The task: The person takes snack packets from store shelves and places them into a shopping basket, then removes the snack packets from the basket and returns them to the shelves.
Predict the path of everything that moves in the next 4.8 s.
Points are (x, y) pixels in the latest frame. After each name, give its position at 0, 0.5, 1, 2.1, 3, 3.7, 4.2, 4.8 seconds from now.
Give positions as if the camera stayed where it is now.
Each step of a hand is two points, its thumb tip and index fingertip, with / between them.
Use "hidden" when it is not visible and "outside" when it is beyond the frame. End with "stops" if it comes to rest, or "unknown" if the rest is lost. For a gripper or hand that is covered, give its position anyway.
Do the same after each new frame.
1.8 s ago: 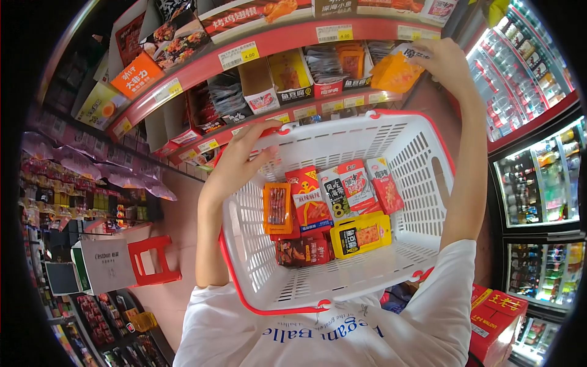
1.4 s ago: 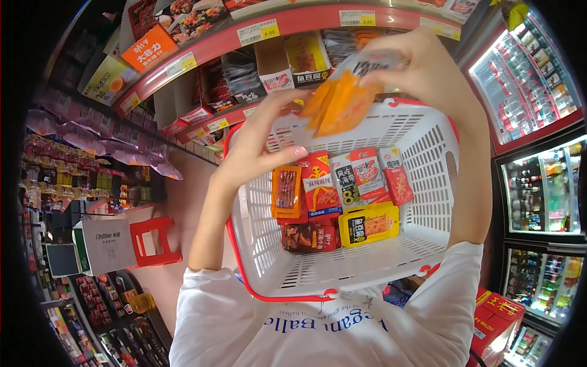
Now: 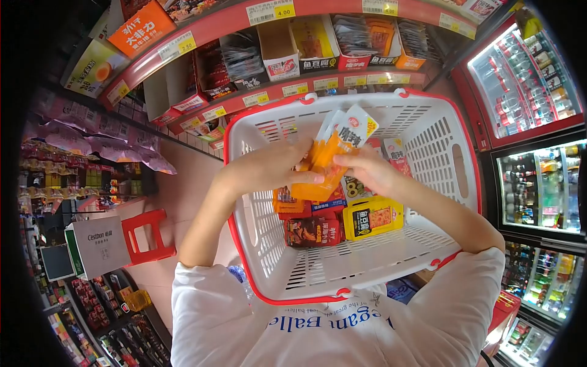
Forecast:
orange and white konjac snack packets: (334, 153) (332, 206) (330, 209) (333, 212) (325, 219) (384, 33) (440, 59) (427, 57)
left hand: (322, 181)/(306, 157) (310, 176)/(301, 160) (311, 173)/(301, 158) (310, 170)/(306, 156) (314, 170)/(307, 159) (411, 91)/(395, 52) (433, 79)/(429, 54) (404, 61)/(411, 41)
right hand: (338, 156)/(328, 147) (332, 214)/(329, 201) (334, 216)/(340, 185) (341, 200)/(329, 175) (320, 212)/(317, 198) (429, 31)/(418, 17) (448, 63)/(449, 53) (435, 58)/(441, 55)

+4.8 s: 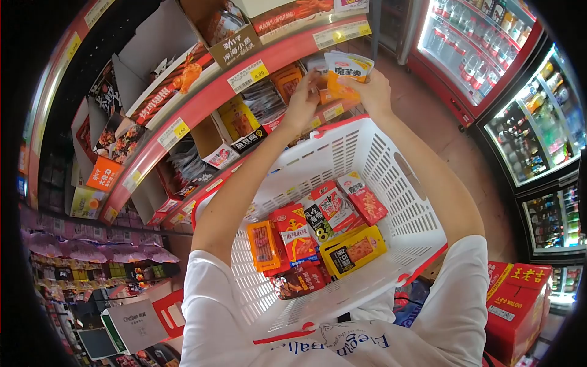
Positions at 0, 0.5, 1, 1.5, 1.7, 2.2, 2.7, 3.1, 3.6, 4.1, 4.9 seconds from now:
orange and white konjac snack packets: (345, 77) (335, 73) (339, 69) (336, 76) (335, 77) (337, 73) (334, 67) stops
orange snack packets with clear windows: (262, 246) (262, 246) (262, 246) (262, 246) (262, 246) (262, 246) (262, 246) (262, 246) (264, 252) (265, 256) (272, 137)
left hand: (320, 97)/(319, 72) (319, 99)/(314, 70) (320, 104)/(317, 76) (326, 107)/(317, 70) (326, 105)/(319, 65) (323, 102)/(325, 65) (322, 110)/(333, 87) (266, 233)/(260, 220) (252, 252)/(250, 236) (252, 252)/(255, 237) (253, 154)/(242, 127)
right hand: (339, 80)/(349, 72) (332, 78)/(333, 76) (339, 74)/(345, 69) (337, 81)/(348, 72) (336, 90)/(345, 78) (351, 83)/(355, 62) (363, 77)/(364, 63) (283, 179)/(274, 169) (267, 248)/(266, 235) (258, 248)/(249, 236) (273, 147)/(258, 124)

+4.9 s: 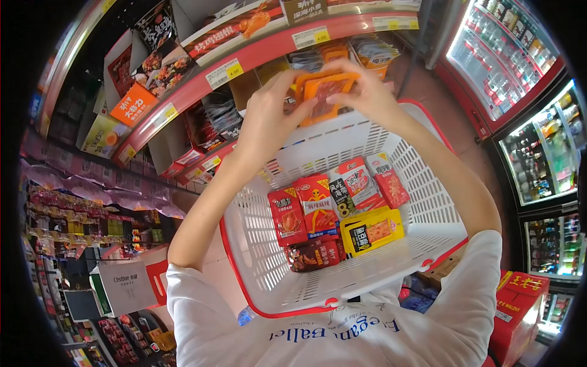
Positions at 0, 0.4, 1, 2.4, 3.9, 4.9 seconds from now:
orange snack packets with clear windows: (325, 95) (356, 71) (348, 63) (337, 59) (343, 63) (344, 64)
left hand: (311, 102)/(305, 75) (340, 92)/(347, 61) (333, 87)/(345, 64) (327, 91)/(333, 66) (329, 96)/(335, 70) (351, 213)/(356, 205)
right hand: (329, 101)/(320, 77) (366, 72)/(362, 55) (359, 67)/(354, 53) (352, 79)/(343, 65) (358, 74)/(346, 62) (379, 175)/(377, 174)

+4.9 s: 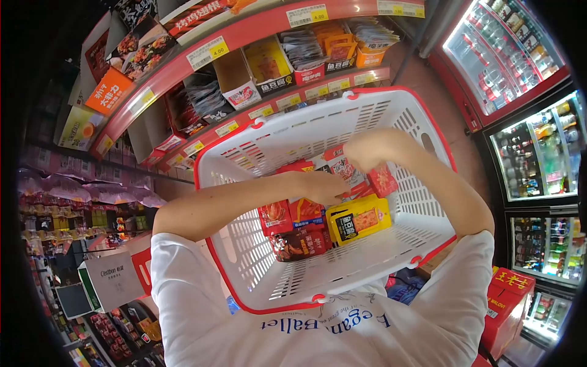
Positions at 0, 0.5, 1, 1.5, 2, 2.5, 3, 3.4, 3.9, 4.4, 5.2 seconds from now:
yellow fish tofu packets: (359, 221) (359, 223) (361, 224) (340, 175) (309, 107) (271, 69) (256, 56) (258, 56) (259, 64) (259, 63) (242, 65)
red and white konjac snack packets: (382, 178) (382, 178) (382, 178) (382, 178) (382, 178) (382, 178) (382, 178) (382, 178) (382, 178) (382, 178) (373, 167)
left hand: (339, 203)/(344, 194) (348, 222)/(351, 211) (348, 226)/(349, 212) (340, 175)/(329, 174) (321, 90)/(316, 95) (274, 55)/(274, 63) (247, 45)/(239, 38) (256, 46)/(248, 39) (254, 57)/(239, 45) (259, 57)/(259, 45) (323, 106)/(318, 100)
right hand: (370, 165)/(368, 164) (375, 213)/(373, 202) (375, 217)/(370, 202) (357, 163)/(357, 163) (362, 43)/(324, 68) (289, 73)/(299, 51) (269, 52)/(274, 35) (279, 51)/(276, 36) (287, 57)/(281, 52) (291, 61)/(283, 58) (372, 196)/(362, 147)

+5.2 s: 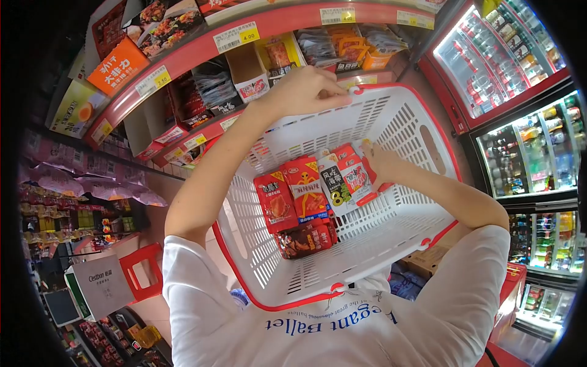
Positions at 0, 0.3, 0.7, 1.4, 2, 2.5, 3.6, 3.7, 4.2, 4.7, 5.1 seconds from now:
red and white konjac snack packets: (375, 164) (374, 162) (369, 157) (371, 152) (371, 98) (348, 84) (335, 55) (330, 54) (321, 46) stops
left hand: (345, 102)/(338, 97) (350, 107)/(332, 106) (348, 106)/(337, 101) (363, 90)/(342, 111) (384, 107)/(359, 111) (356, 79)/(365, 92) (328, 70)/(301, 63) (324, 70)/(300, 64) (315, 56)/(306, 46) (312, 53)/(302, 36) (313, 54)/(298, 44)
right hand: (375, 192)/(365, 145) (372, 189)/(368, 144) (373, 172)/(370, 143) (367, 146)/(368, 145) (352, 122)/(365, 99) (377, 96)/(371, 80) (337, 71)/(355, 57) (334, 71)/(352, 58) (326, 54)/(333, 33) (325, 63)/(340, 57) (321, 59)/(339, 51)

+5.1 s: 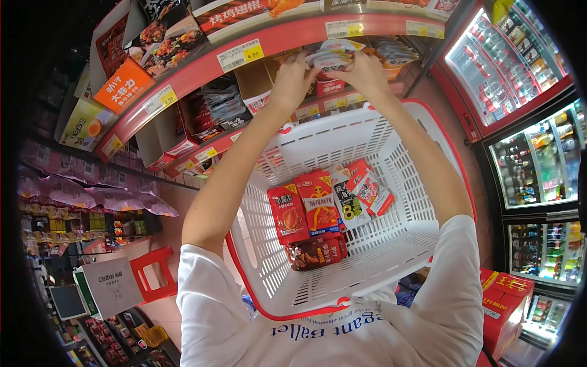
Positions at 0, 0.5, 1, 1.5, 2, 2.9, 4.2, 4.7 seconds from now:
red snack packets with white labels: (370, 188) (370, 188) (370, 188) (370, 188) (370, 188) (370, 188) (391, 150) (301, 65)
left hand: (322, 68)/(307, 57) (321, 75)/(306, 78) (322, 75)/(308, 83) (323, 72)/(308, 73) (343, 79)/(332, 85) (368, 139)/(371, 135) (368, 116)/(344, 126) (299, 96)/(283, 80)
right hand: (331, 72)/(350, 63) (346, 51)/(345, 48) (339, 58)/(340, 55) (336, 58)/(348, 59) (352, 55)/(366, 61) (360, 190)/(363, 166) (384, 136)/(366, 107) (299, 74)/(314, 40)

